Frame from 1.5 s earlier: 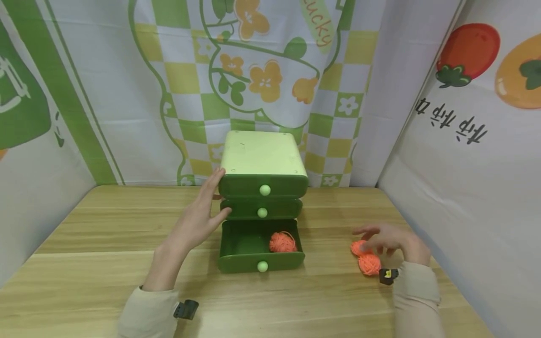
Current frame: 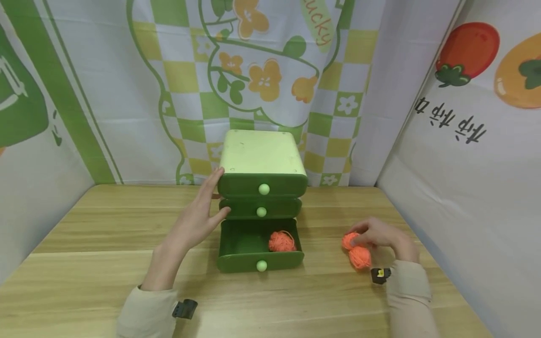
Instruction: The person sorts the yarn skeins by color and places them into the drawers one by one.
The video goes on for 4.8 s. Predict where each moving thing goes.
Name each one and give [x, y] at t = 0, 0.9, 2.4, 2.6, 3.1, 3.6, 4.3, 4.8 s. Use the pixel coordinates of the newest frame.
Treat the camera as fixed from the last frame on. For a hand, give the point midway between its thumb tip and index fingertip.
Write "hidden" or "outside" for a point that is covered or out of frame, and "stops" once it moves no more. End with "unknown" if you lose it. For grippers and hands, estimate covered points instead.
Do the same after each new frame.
orange two-lobed yarn skein: [357, 251] [338, 240] [301, 232] [294, 234] [279, 233] [263, 239] [256, 241] [256, 241]
right hand: [339, 237] [324, 226] [292, 217] [286, 218] [276, 221] [267, 228] [264, 238] [263, 260]

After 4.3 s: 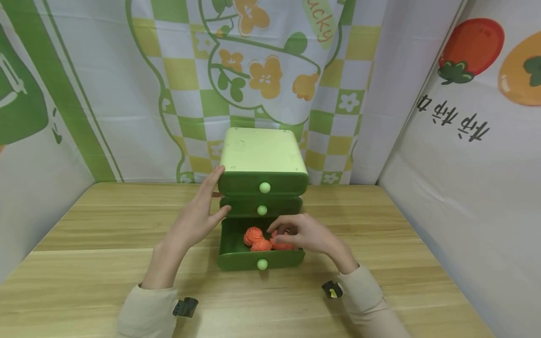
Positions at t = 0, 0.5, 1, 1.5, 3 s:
dark green drawer with round knob: [262, 256] [262, 256] [262, 256] [262, 253] [260, 227]
right hand: [264, 237] [263, 259] [262, 269] [263, 268] [268, 235]

